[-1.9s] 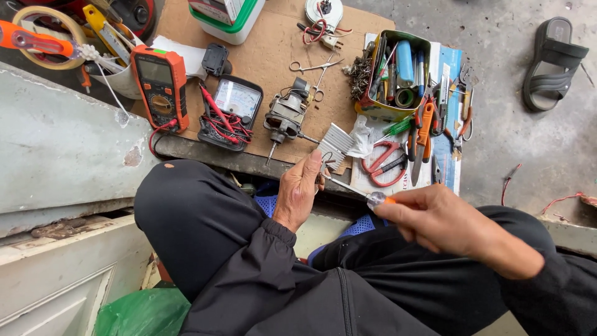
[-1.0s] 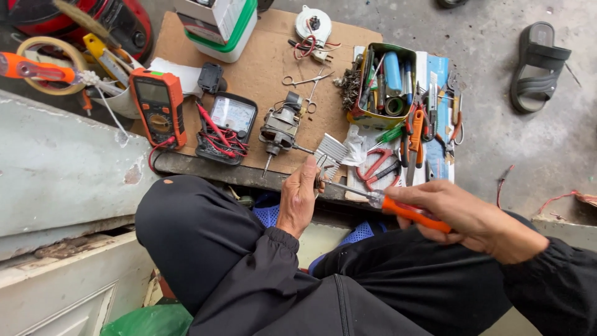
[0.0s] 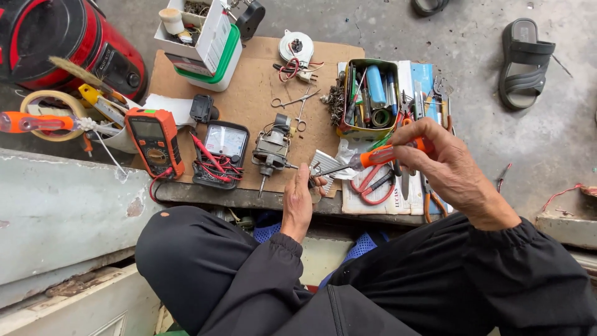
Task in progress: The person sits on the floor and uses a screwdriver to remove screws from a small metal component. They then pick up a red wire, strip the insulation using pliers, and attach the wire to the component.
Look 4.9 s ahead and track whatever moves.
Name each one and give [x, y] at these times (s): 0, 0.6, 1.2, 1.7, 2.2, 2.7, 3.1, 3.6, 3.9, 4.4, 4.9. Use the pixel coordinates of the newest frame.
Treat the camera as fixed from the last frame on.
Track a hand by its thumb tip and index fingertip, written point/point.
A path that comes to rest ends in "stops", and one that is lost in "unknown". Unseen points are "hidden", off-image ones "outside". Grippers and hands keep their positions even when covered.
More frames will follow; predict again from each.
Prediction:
orange-handled screwdriver: [371, 159] [369, 155] [340, 172] [331, 152] [357, 172] [359, 215] [370, 200] [364, 220] [358, 223] [357, 223] [364, 219]
small round metal motor: [313, 178] [313, 177] [321, 174] [312, 160] [291, 163] [316, 196] [313, 196] [312, 195] [315, 194] [314, 195] [317, 189]
left hand: [301, 167]/[320, 181] [302, 164]/[320, 176] [316, 157]/[324, 179] [307, 144]/[316, 158] [283, 140]/[294, 147] [314, 173]/[323, 184] [311, 173]/[319, 184] [305, 168]/[316, 181] [310, 169]/[318, 180] [312, 169]/[318, 179] [316, 171]/[321, 171]
right hand: [397, 154]/[395, 147] [399, 133]/[390, 134] [349, 174]/[348, 179] [335, 160]/[338, 158] [350, 174]/[353, 189] [335, 177]/[333, 177] [342, 176]/[342, 184] [353, 174]/[350, 186] [357, 168]/[348, 177] [360, 171]/[350, 178] [351, 177]/[347, 183]

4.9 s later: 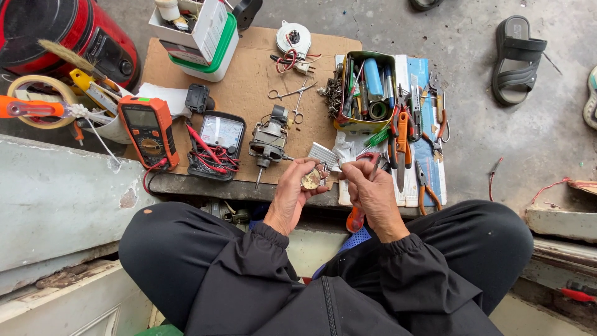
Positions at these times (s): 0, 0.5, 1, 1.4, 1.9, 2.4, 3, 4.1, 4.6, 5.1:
orange-handled screwdriver: [359, 207] [366, 178] [363, 177] [364, 177] [362, 177] [363, 178] [364, 178] [502, 180] [491, 200] [473, 153]
small round metal motor: [312, 178] [319, 179] [318, 177] [318, 174] [317, 174] [322, 177] [320, 175] [314, 182] [299, 178] [306, 166]
left hand: [311, 160]/[316, 160] [316, 165]/[322, 162] [324, 175]/[327, 163] [319, 180]/[321, 161] [319, 180]/[321, 161] [324, 176]/[325, 159] [323, 175]/[325, 159] [310, 170]/[314, 165] [293, 168]/[296, 162] [298, 161]/[301, 148]
right hand: [346, 165]/[342, 171] [347, 166]/[350, 168] [346, 169]/[349, 170] [347, 169]/[348, 171] [348, 170]/[349, 172] [348, 170]/[349, 171] [349, 169]/[350, 170] [567, 136]/[549, 142] [546, 189]/[543, 189] [462, 161]/[488, 149]

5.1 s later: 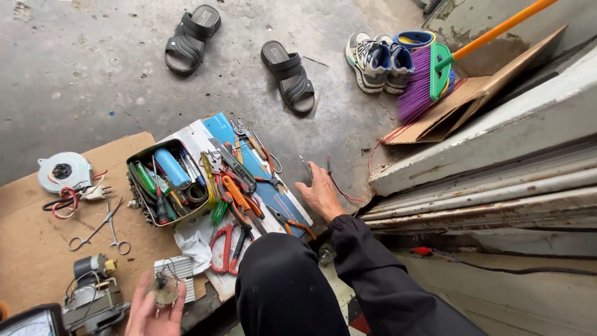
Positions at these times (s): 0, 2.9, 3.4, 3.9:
orange-handled screwdriver: [306, 168] [298, 193] stops
small round metal motor: [165, 290] [199, 304] [203, 302] [208, 301]
left hand: [149, 298]/[150, 274] [185, 291]/[197, 285] [192, 295]/[198, 285] [196, 296]/[203, 287]
right hand: [299, 185]/[311, 162] [361, 183]/[361, 176] [368, 162]/[372, 158] [371, 159]/[371, 160]

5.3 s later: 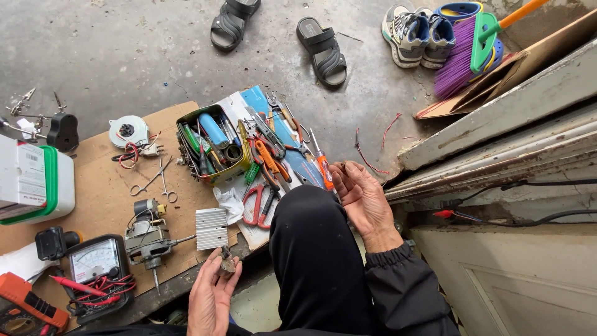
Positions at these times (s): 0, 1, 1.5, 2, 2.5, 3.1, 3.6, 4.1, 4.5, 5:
small round metal motor: [227, 264] [230, 265] [227, 269] [232, 273] [235, 273] [236, 272] [194, 276] [190, 280] stops
loose red wire: [377, 171] [377, 171] [377, 171] [377, 171] [377, 171] [358, 151] [382, 113] [359, 140] [313, 194] [313, 194]
left hand: [215, 262]/[220, 251] [219, 263]/[224, 251] [216, 267]/[222, 258] [220, 269]/[226, 261] [224, 270]/[228, 262] [226, 270]/[228, 259] [177, 286]/[184, 265] [181, 286]/[182, 261] [191, 284]/[177, 262] [196, 283]/[181, 261]
right hand: [352, 167]/[348, 164] [352, 167]/[346, 163] [341, 168]/[338, 160] [390, 142]/[389, 140] [384, 144]/[384, 149] [361, 168]/[364, 169] [381, 122]/[392, 126] [313, 146]/[307, 153] [192, 276]/[192, 265] [194, 279]/[189, 270]

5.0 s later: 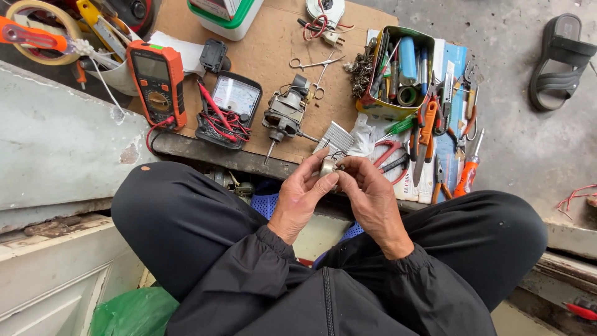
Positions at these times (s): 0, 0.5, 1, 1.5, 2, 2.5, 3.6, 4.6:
small round metal motor: [330, 168] [332, 170] [333, 178] [312, 180] [313, 179] [303, 173] [323, 186] [330, 191]
left hand: [338, 178]/[328, 150] [335, 176]/[330, 154] [324, 169]/[332, 164] [297, 156]/[317, 179] [299, 156]/[318, 179] [287, 156]/[317, 157] [332, 184]/[319, 155] [322, 176]/[332, 165]
right hand: [338, 173]/[336, 163] [339, 171]/[337, 165] [351, 163]/[341, 166] [326, 182]/[327, 167] [321, 181]/[327, 170] [330, 184]/[327, 177] [345, 173]/[340, 166] [346, 164]/[343, 169]

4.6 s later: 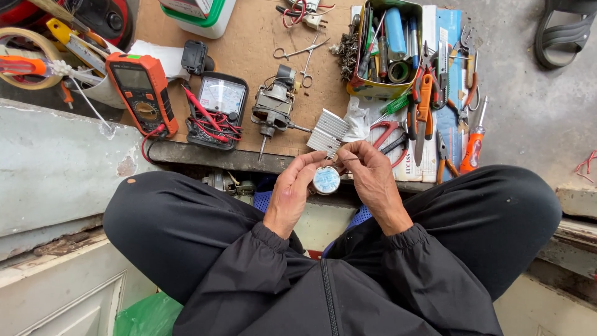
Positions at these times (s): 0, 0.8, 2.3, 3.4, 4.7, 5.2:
small round metal motor: [326, 179] [326, 181] [317, 151] stops
left hand: [315, 165]/[326, 152] [326, 174]/[326, 159] [310, 159]/[301, 164] stops
right hand: [339, 151]/[337, 155] [335, 152]/[332, 153] [327, 149]/[330, 137] [326, 153]/[324, 141] stops

